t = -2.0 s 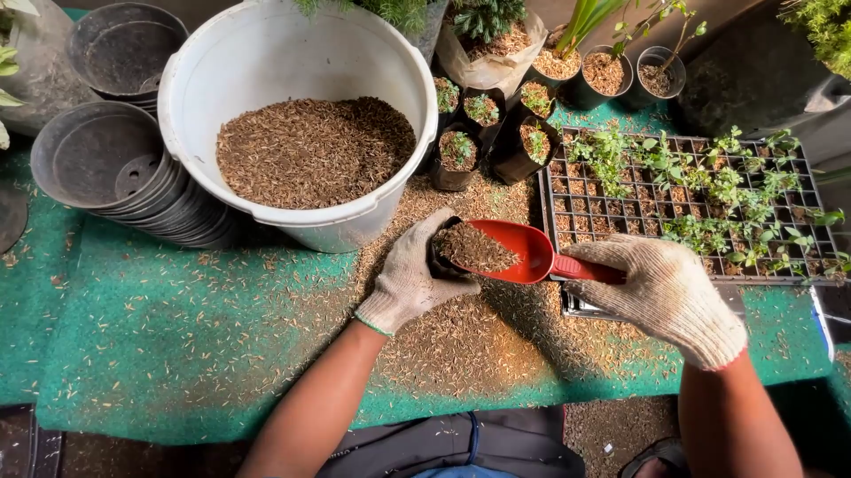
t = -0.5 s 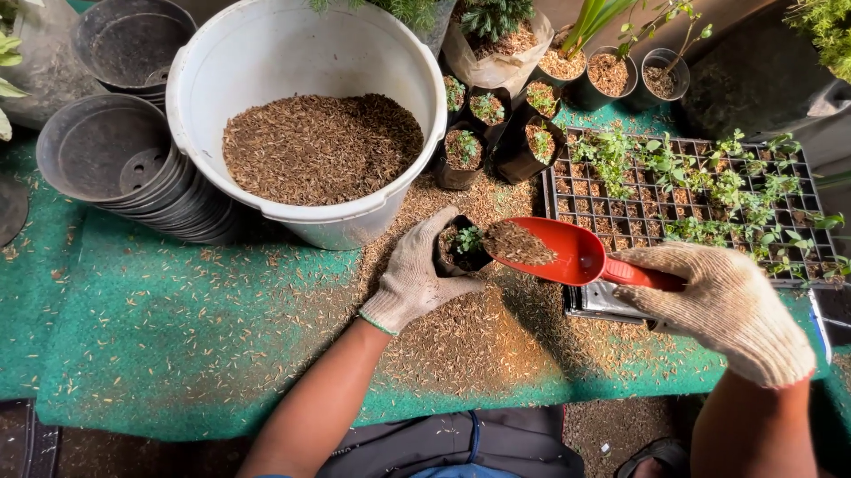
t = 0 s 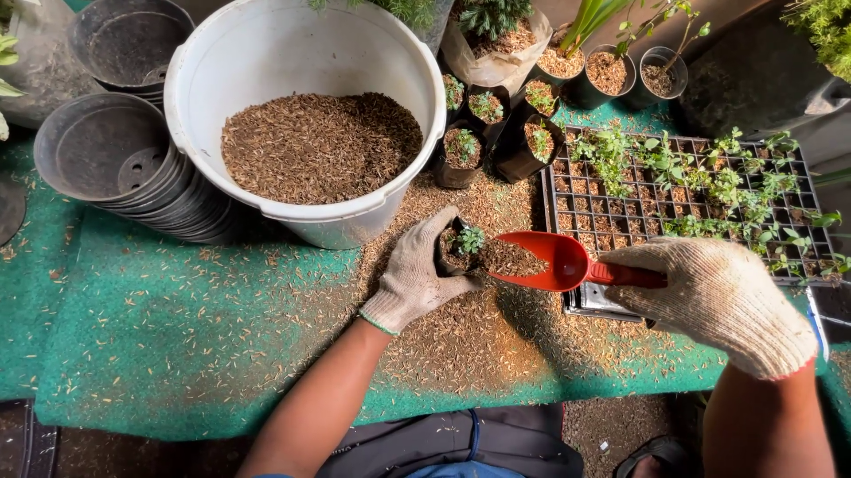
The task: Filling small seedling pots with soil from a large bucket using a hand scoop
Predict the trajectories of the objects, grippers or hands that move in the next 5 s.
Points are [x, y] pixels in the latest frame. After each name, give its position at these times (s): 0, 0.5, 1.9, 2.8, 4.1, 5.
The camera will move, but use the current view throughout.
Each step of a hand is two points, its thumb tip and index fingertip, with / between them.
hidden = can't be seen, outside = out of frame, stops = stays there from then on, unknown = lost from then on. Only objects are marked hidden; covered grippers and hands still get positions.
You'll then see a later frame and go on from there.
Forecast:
red plastic hand scoop: [565, 264] [557, 270] [535, 234] [519, 246] [419, 108] [331, 120]
left hand: [483, 288]/[453, 208] [482, 287]/[454, 209] [482, 283]/[454, 208] [467, 271]/[431, 197] [461, 255]/[439, 231] [468, 261]/[433, 208]
right hand: [612, 290]/[610, 259] [602, 299]/[598, 272] [585, 247]/[582, 228] [544, 288]/[554, 262] [482, 148]/[496, 121] [399, 141]/[376, 136]

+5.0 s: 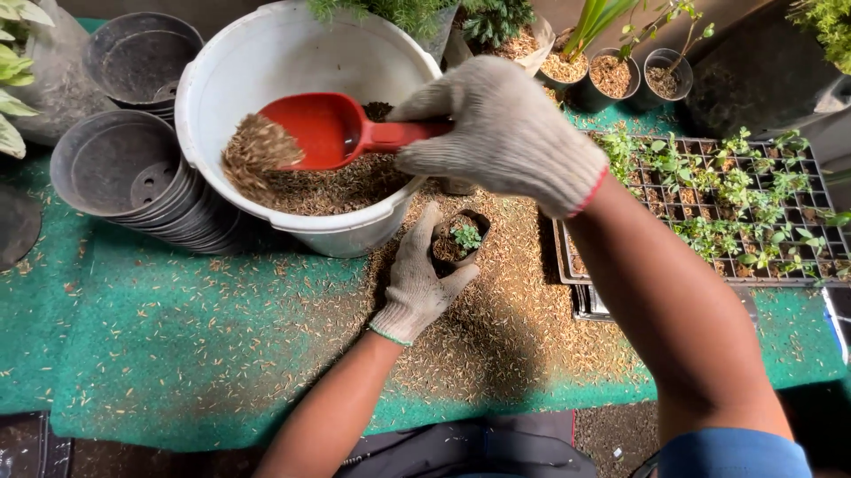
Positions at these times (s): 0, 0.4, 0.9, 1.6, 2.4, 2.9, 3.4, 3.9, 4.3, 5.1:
red plastic hand scoop: [339, 133] [429, 129] [584, 219] [563, 234] [568, 249] [556, 237] [573, 251] [588, 246] [544, 243] [554, 232]
black grow bag with seedling: [460, 242] [460, 240] [460, 242] [456, 242] [468, 254] [468, 252] [473, 253] [470, 250] stops
left hand: [476, 268]/[440, 216] [480, 273]/[432, 207] [487, 269]/[439, 208] [470, 273]/[448, 205] [488, 285]/[461, 215] [488, 284]/[462, 215] [487, 286]/[461, 215] stops
right hand: [407, 152]/[384, 148] [482, 178]/[481, 142] [627, 258]/[622, 226] [610, 262]/[604, 237] [616, 276]/[622, 250] [613, 249]/[603, 226] [626, 266]/[619, 241] [644, 267]/[644, 251] [595, 263]/[587, 230] [610, 251]/[597, 222]

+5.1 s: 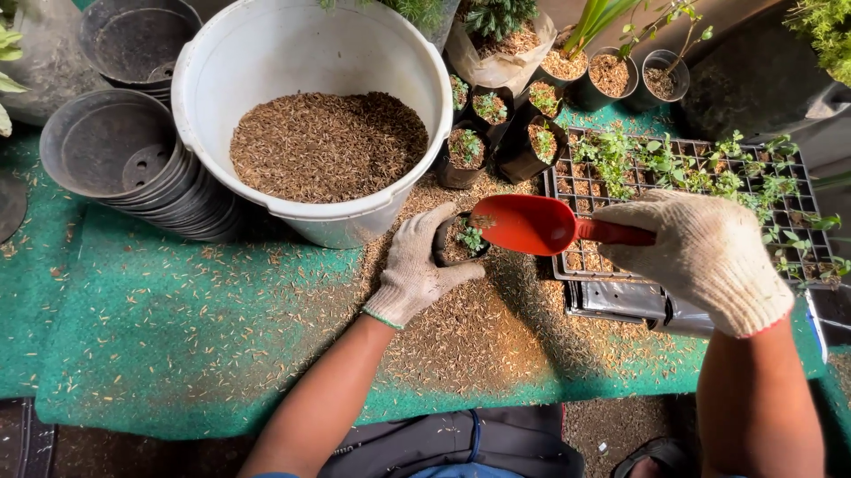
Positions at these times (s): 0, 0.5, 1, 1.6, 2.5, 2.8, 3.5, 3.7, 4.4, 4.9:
red plastic hand scoop: [549, 227] [557, 106] [366, 133] [350, 147] stops
left hand: [481, 273]/[451, 205] [480, 271]/[449, 204] [481, 268]/[441, 250] [462, 284]/[445, 200] [458, 266]/[445, 209] [475, 263]/[451, 194] [484, 275]/[453, 197] [494, 275]/[457, 198] [480, 271]/[443, 202] [479, 272]/[452, 210]
right hand: [604, 246]/[592, 218] [619, 189]/[641, 146] [384, 162]/[349, 106] [427, 287]/[473, 215] [438, 259]/[475, 211] [445, 268]/[510, 213] [471, 274]/[493, 216] [460, 277]/[485, 203] [446, 275]/[471, 222] [451, 265]/[478, 215]

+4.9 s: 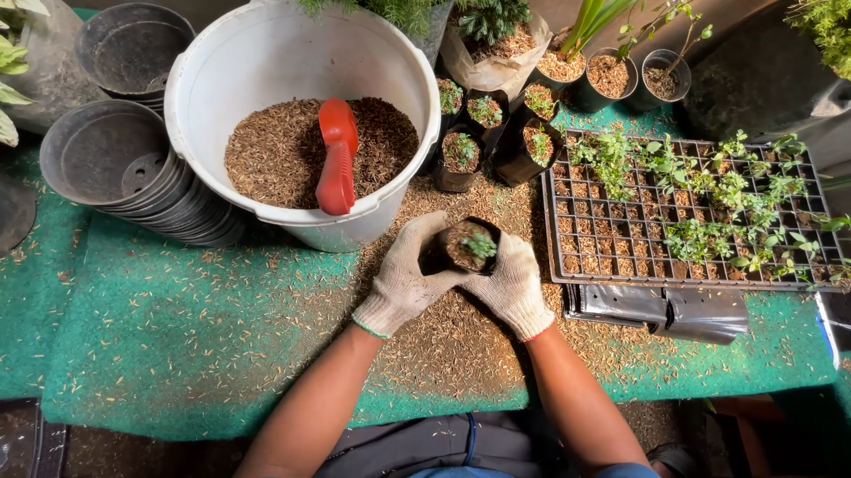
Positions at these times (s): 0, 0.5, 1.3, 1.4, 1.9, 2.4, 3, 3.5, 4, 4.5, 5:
black grow bag with seedling: [468, 248] [458, 248] [465, 231] [467, 233] [484, 237] [505, 177] [501, 175] [500, 167] [500, 160] [501, 161] [500, 167]
left hand: [471, 277]/[444, 214] [475, 273]/[440, 218] [475, 266]/[443, 205] [480, 276]/[442, 205] [488, 296]/[452, 212] [490, 307]/[456, 216] [491, 290]/[456, 212] [492, 287]/[460, 211] [496, 286]/[460, 216] [498, 293]/[464, 215] [493, 293]/[460, 219]
right hand: [444, 269]/[471, 219] [443, 286]/[477, 229] [451, 271]/[479, 226] [452, 272]/[482, 227] [449, 261]/[494, 215] [479, 197]/[524, 176] [483, 207]/[517, 191] [476, 200]/[513, 189] [476, 193]/[511, 181] [478, 194]/[512, 183] [476, 204]/[520, 182]

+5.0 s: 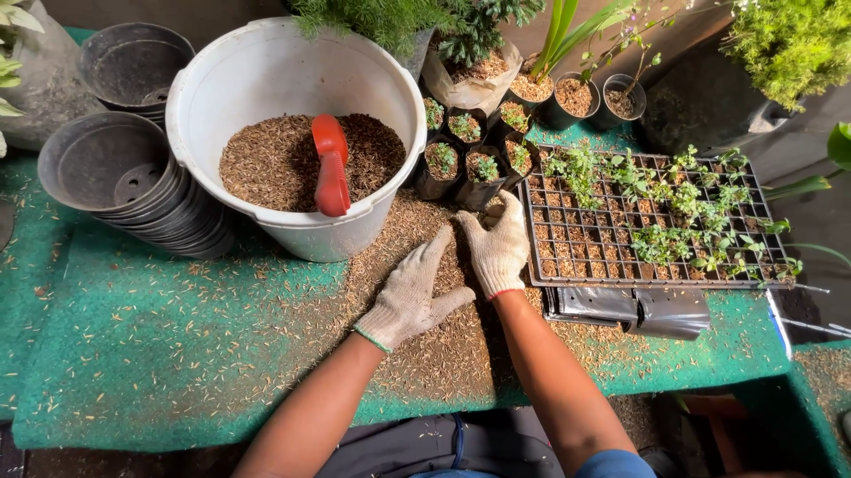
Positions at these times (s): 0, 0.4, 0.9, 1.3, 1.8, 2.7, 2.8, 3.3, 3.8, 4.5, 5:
empty black plastic grow bag: hidden hidden hidden hidden [585, 301] [596, 300] [596, 297] [553, 286] [456, 229] [453, 241] [458, 257]
left hand: [478, 292]/[445, 224] [431, 253]/[434, 242] [432, 253]/[430, 247] [434, 253]/[433, 247] [436, 254]/[435, 246] [560, 274]/[564, 278] [568, 283]/[571, 257] [508, 257]/[517, 261] [425, 228]/[430, 219] [414, 225]/[424, 218] [424, 225]/[428, 214]
right hand: [460, 211]/[499, 190] [482, 292]/[493, 272] [489, 324]/[517, 357] [495, 323]/[515, 355] [582, 313]/[588, 289] [575, 304]/[575, 298] [573, 308]/[575, 296] [584, 302]/[582, 298] [596, 302]/[598, 295] [492, 282]/[490, 246] [481, 264]/[458, 248]

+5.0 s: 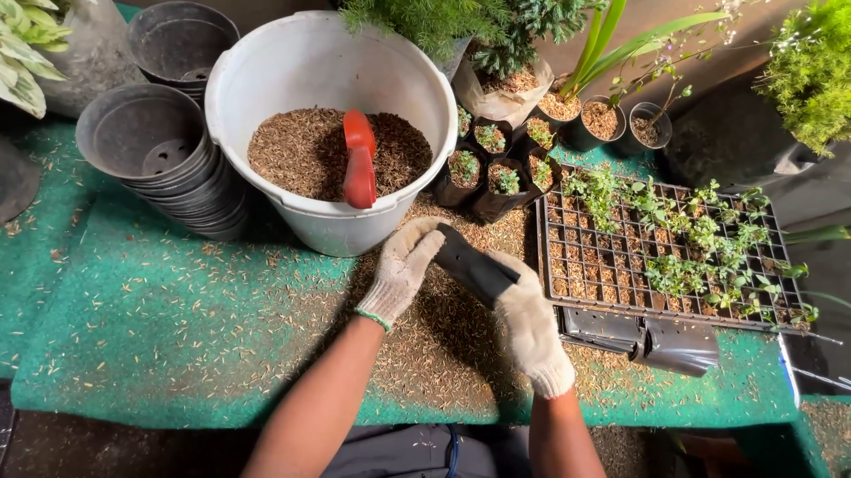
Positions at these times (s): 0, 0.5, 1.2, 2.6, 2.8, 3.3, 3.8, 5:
left hand: [442, 231]/[446, 221] [442, 230]/[445, 220] [457, 238]/[457, 230] [453, 244]/[454, 237] [443, 234]/[441, 229] [455, 238]/[455, 229] [445, 233]/[457, 218] [440, 234]/[440, 233]
right hand: [498, 276]/[475, 258] [481, 272]/[486, 250] [478, 264]/[489, 249] [484, 274]/[481, 284] [505, 265]/[498, 271] [481, 275]/[492, 246] [499, 250]/[489, 248] [476, 276]/[478, 263]

